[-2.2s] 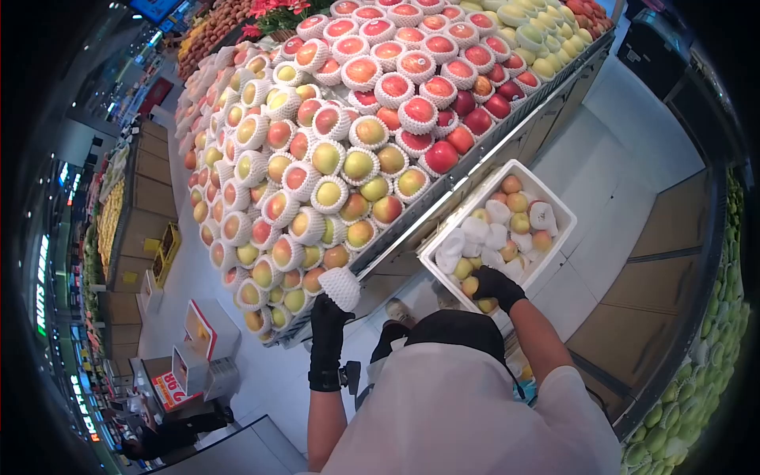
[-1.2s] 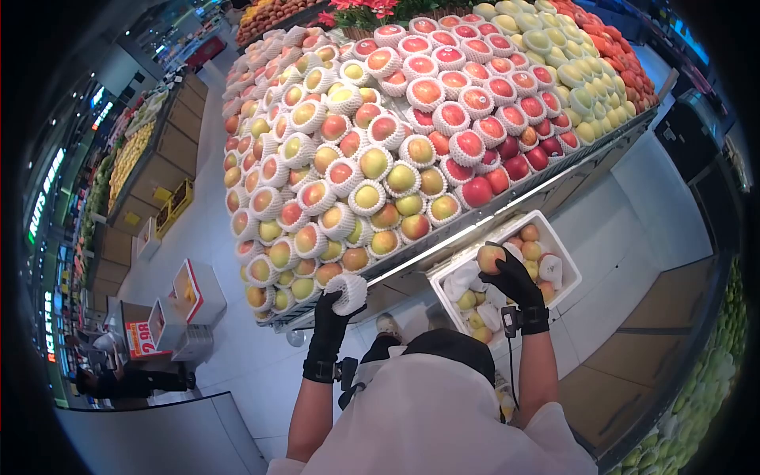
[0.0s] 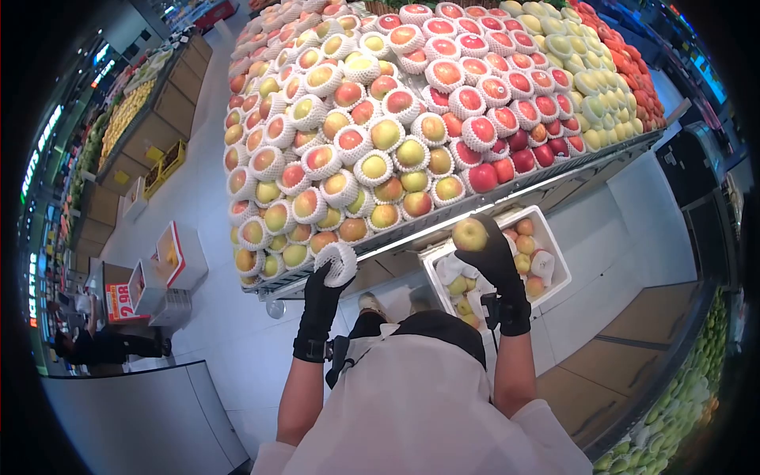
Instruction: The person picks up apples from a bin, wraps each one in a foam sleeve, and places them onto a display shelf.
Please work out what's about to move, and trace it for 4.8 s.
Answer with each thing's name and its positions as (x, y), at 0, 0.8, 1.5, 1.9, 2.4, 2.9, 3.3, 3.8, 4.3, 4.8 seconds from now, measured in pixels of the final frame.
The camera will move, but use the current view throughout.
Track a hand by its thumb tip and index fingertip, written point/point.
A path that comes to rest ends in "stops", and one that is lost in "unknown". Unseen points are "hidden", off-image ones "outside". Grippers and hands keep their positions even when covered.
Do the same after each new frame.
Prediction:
yellow-red apple: (469, 234) (445, 235) (419, 251) (407, 237) (375, 206) (342, 218) (321, 220) (322, 225) (287, 231) (275, 236)
white foam net sleeve: (336, 262) (340, 267) (357, 271) (346, 268) (303, 258) (274, 252) (264, 253) (265, 251) (267, 232) (268, 234)
left hand: (333, 267)/(339, 257) (339, 275)/(341, 262) (355, 264)/(360, 260) (341, 257)/(348, 257) (295, 246)/(308, 245) (265, 242)/(277, 237) (256, 246)/(268, 238) (253, 240)/(266, 233) (256, 223)/(266, 217) (269, 241)/(266, 216)
right hand: (458, 253)/(471, 218) (434, 256)/(448, 215) (418, 262)/(415, 234) (401, 261)/(409, 215) (365, 214)/(370, 208) (333, 229)/(344, 210) (313, 236)/(327, 201) (316, 231)/(330, 212) (283, 238)/(294, 206) (260, 247)/(291, 211)

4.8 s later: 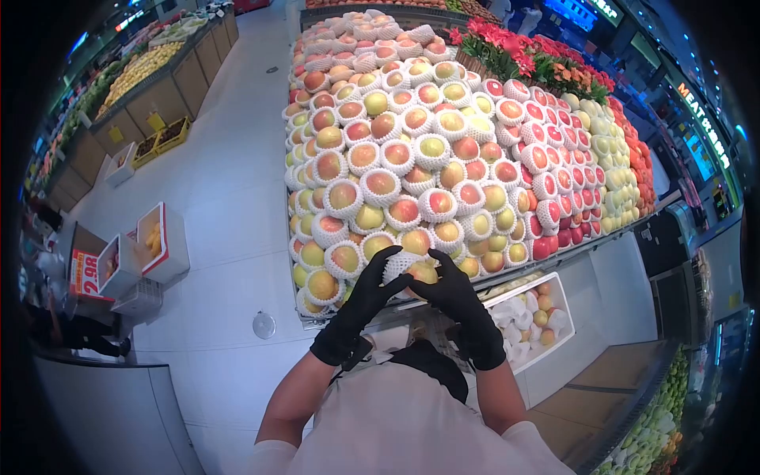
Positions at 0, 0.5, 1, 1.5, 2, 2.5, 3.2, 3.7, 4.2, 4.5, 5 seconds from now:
yellow-red apple: (419, 274) (405, 274) (408, 260) (405, 258) (405, 261) (410, 259) (411, 260) (412, 261) (408, 262) (414, 269) (412, 275)
white foam net sleeve: (403, 270) (402, 269) (408, 258) (404, 250) (405, 255) (411, 254) (411, 258) (412, 261) (408, 263) (410, 270) (408, 274)
left hand: (407, 278)/(398, 248) (395, 267)/(394, 252) (398, 259)/(392, 240) (402, 257)/(391, 231) (394, 255)/(394, 247) (386, 247)/(398, 240) (408, 266)/(405, 247) (408, 263)/(408, 249) (408, 278)/(406, 251) (398, 265)/(406, 251) (401, 269)/(409, 256)
right hand: (409, 284)/(432, 252) (412, 276)/(424, 248) (414, 259)/(410, 242) (404, 262)/(401, 247) (402, 266)/(404, 243) (405, 276)/(415, 237) (418, 258)/(418, 236) (408, 289)/(424, 232) (403, 289)/(415, 245) (402, 295)/(422, 244) (403, 290)/(418, 250)

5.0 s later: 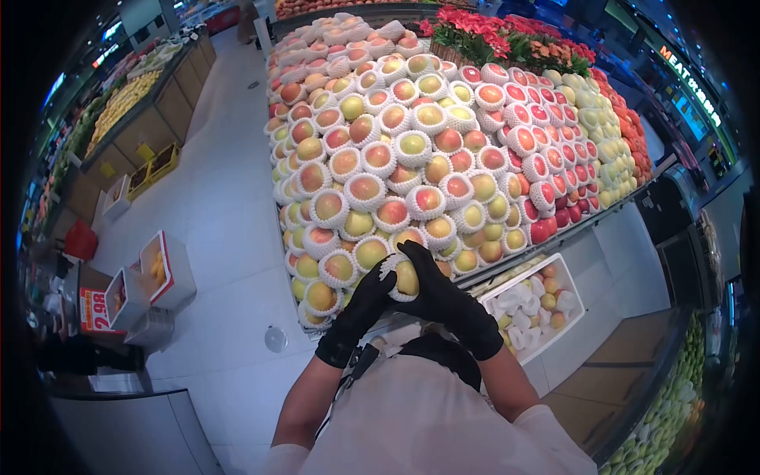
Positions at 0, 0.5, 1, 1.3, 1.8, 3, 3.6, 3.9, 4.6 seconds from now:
yellow-red apple: (404, 278) (446, 241) (490, 161) (471, 148) (475, 131) (478, 141) stops
white foam net sleeve: (399, 278) (440, 241) (488, 160) (470, 147) (474, 129) (476, 143) stops
left hand: (391, 274)/(400, 258) (383, 261)/(391, 247) (346, 258)/(365, 247) (344, 261)/(358, 249) (340, 265)/(350, 251) (338, 276)/(352, 277) (372, 279)/(369, 292) (399, 278)/(396, 290) (459, 295)/(459, 299)
right hand: (395, 294)/(405, 253) (433, 257)/(444, 219) (475, 168)/(495, 149) (462, 157)/(480, 141) (465, 140)/(484, 124) (500, 221)/(504, 224) (519, 309)/(517, 311) (522, 332)/(521, 328) (550, 321)/(560, 312)

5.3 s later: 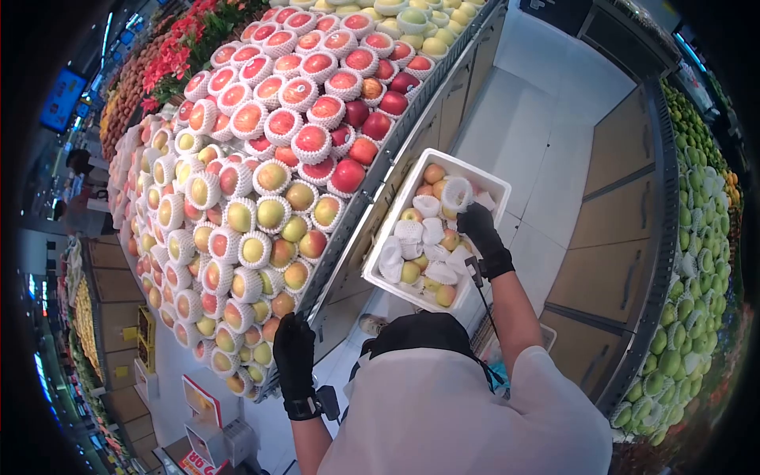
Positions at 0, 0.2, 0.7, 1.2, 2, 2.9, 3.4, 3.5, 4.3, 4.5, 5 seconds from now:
white foam net sleeve: (457, 194) (424, 207) (341, 301) (291, 326) (286, 350) (282, 353) (264, 363) (262, 362) (225, 373) (219, 379) (220, 377)
yellow-green apple: (449, 211) (449, 211) (449, 211) (449, 211) (450, 208) (458, 208) (431, 196) (415, 194) (239, 283) (223, 305) (204, 323)
left hand: (300, 326)/(300, 318) (307, 315)/(311, 299) (335, 299)/(339, 285) (292, 328)/(289, 312) (311, 350)/(291, 335) (305, 352)/(286, 342) (282, 359)/(262, 350) (279, 359)/(262, 349) (235, 374)/(220, 363) (223, 380)/(214, 368) (219, 381)/(214, 369)
right hand: (458, 220)/(460, 216) (433, 231)/(432, 224) (351, 288)/(360, 298) (403, 242)/(404, 247) (453, 215)/(451, 199) (450, 220)/(462, 202) (421, 208)/(434, 187) (404, 210)/(418, 181) (244, 305)/(234, 266) (228, 324)/(215, 287) (212, 338)/(192, 308)

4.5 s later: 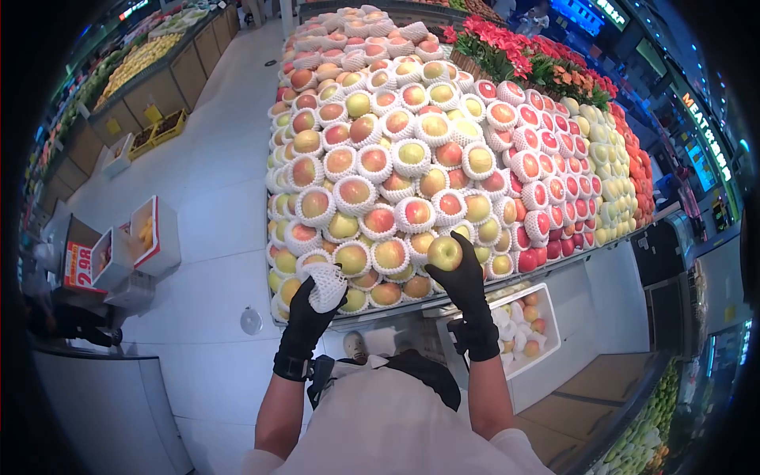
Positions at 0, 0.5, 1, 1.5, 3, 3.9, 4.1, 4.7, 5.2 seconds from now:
white foam net sleeve: (324, 286) (310, 281) (299, 282) (290, 284) (300, 259) (359, 262) (365, 267) stops
yellow-green apple: (444, 253) (416, 245) (395, 247) (416, 242) (412, 261) (368, 283) (379, 277) (380, 275) (364, 272)
left hand: (344, 295)/(334, 272) (315, 286)/(316, 269) (310, 287)/(303, 267) (307, 291)/(297, 272) (307, 262)/(301, 240) (358, 265)/(362, 245) (356, 262)/(360, 246) (349, 265)/(353, 243) (363, 273)/(352, 241)
right hand: (427, 268)/(453, 236) (400, 260)/(426, 224) (383, 260)/(404, 225) (409, 257)/(419, 229) (401, 274)/(423, 234) (365, 295)/(385, 251) (370, 295)/(391, 252) (373, 290)/(393, 244) (365, 294)/(380, 244)

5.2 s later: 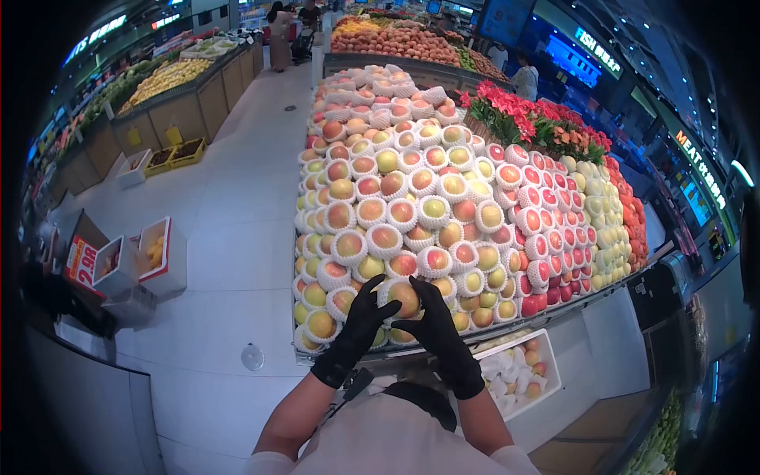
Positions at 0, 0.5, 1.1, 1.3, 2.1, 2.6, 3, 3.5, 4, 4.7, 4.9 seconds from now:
white foam net sleeve: (397, 299) (408, 306) (414, 303) (411, 304) (396, 308) (390, 309) (385, 310) (392, 311) (395, 313) (388, 323) (388, 325)
yellow-green apple: (403, 299) (410, 306) (415, 303) (412, 304) (400, 310) (393, 310) (387, 313) (394, 311) (399, 315) (393, 323) (393, 326)
left hand: (397, 303)/(386, 278) (404, 309)/(395, 282) (409, 309)/(399, 283) (406, 312)/(397, 284) (411, 325)/(391, 289) (400, 320)/(386, 296) (378, 305)/(384, 295) (383, 305)/(384, 294) (396, 308)/(400, 297) (378, 306)/(390, 303) (370, 305)/(394, 306)
right hand: (397, 322)/(413, 279) (422, 308)/(419, 289) (414, 314)/(425, 282) (415, 314)/(417, 288) (413, 302)/(407, 300) (401, 313)/(406, 281) (397, 315)/(398, 291) (390, 322)/(398, 289) (388, 337)/(399, 290) (388, 344)/(387, 297) (384, 348)/(388, 303)

